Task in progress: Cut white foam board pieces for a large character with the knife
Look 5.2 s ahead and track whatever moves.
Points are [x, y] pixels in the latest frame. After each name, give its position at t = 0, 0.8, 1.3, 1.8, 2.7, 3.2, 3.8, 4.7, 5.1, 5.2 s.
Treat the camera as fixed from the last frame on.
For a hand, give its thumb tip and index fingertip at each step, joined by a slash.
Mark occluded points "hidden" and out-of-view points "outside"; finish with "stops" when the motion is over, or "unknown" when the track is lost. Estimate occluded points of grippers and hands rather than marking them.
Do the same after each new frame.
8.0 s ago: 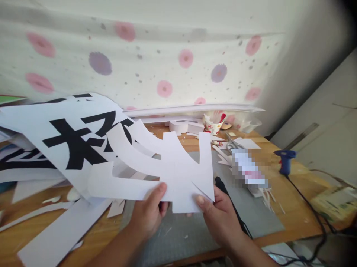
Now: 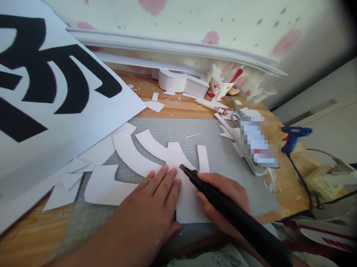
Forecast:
white foam board character cutout: [159, 168] [159, 168] [159, 168] [159, 168] [159, 165] [160, 163] [160, 163] [148, 149] [190, 166] [175, 160]
black utility knife: [231, 213] [243, 233] [259, 243] outside [237, 210] [227, 206] [236, 238] [230, 193] hidden hidden
left hand: [179, 220]/[182, 183] [173, 213]/[179, 181] [169, 212]/[177, 182] [168, 211]/[176, 181] [173, 200]/[173, 175] [169, 200]/[176, 175] [168, 197]/[174, 173] [147, 185]/[152, 162] unknown
right hand: [203, 192]/[198, 179] [212, 212]/[203, 196] [228, 226]/[218, 210] [274, 243]/[273, 233] [203, 187]/[206, 175] [197, 185]/[198, 173] [203, 205]/[200, 193] [230, 179]/[216, 164] [323, 226]/[247, 168] [299, 219]/[250, 172]

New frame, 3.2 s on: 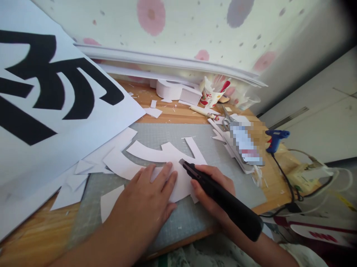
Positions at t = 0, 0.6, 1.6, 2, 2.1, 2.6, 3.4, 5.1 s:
white foam board character cutout: [159, 165] [159, 165] [149, 150] [189, 160] [176, 156] [166, 151] [166, 155] [174, 119]
black utility knife: [220, 197] [228, 222] [216, 185] [226, 181] stops
left hand: [170, 198]/[175, 174] [168, 195]/[173, 173] [150, 183]/[155, 161] unknown
right hand: [195, 181]/[195, 170] [200, 198]/[198, 186] [224, 177]/[211, 164] [282, 194]/[233, 161] [267, 192]/[236, 164] [243, 179]/[231, 164] [249, 187]/[224, 153] unknown

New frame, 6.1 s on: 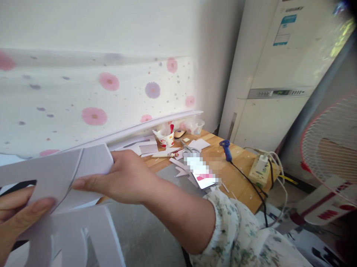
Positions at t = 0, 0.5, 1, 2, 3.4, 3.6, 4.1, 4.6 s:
white foam board character cutout: [61, 215] [71, 234] [56, 241] [54, 250] [118, 179] [101, 175] [65, 177] [28, 185]
black utility knife: [186, 257] [186, 257] [186, 257] [186, 257] [186, 257] [182, 234] [178, 216] [62, 171]
triangular white foam offcut: hidden [127, 160] [133, 153] [126, 238] stops
right hand: [55, 195]/[77, 179] [105, 161]/[112, 157] [123, 154]/[132, 139] [110, 180]/[106, 182] [135, 182]/[135, 179] [169, 209]/[169, 189] [178, 212]/[158, 194] [103, 164]/[97, 158]

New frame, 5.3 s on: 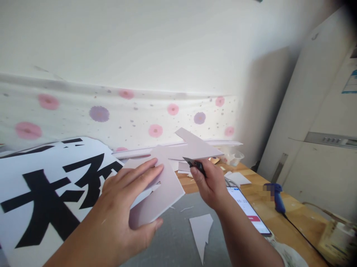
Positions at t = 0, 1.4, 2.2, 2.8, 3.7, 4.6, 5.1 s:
white foam board character cutout: [163, 172] [171, 173] [176, 173] [178, 173] [170, 168] [176, 172] [173, 171]
black utility knife: [197, 166] [196, 170] [195, 171] [196, 173] [200, 172] [193, 172] [211, 173]
left hand: [151, 206]/[162, 168] [159, 209]/[170, 170] [162, 215]/[172, 172] [162, 224]/[178, 177] [157, 209]/[178, 174] [164, 218]/[186, 183] [164, 208]/[179, 174]

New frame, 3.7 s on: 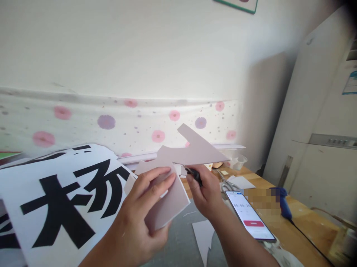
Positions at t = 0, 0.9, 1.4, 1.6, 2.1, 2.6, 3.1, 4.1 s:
white foam board character cutout: [170, 172] [176, 176] [173, 175] [184, 180] [183, 178] [170, 184] [159, 189] [165, 205]
black utility knife: [195, 175] [189, 176] [205, 177] [207, 178] [208, 179] [195, 181] [208, 191] [200, 221]
left hand: [159, 211]/[177, 178] [166, 219]/[184, 185] [165, 210]/[178, 177] [173, 219]/[188, 184] [174, 223]/[190, 186] unknown
right hand: [189, 176]/[183, 170] [189, 175]/[183, 168] [188, 175]/[190, 174] [189, 174]/[192, 171] [187, 173]/[194, 175] [184, 181]/[184, 178] [194, 180]/[195, 176] [186, 203]/[192, 204]

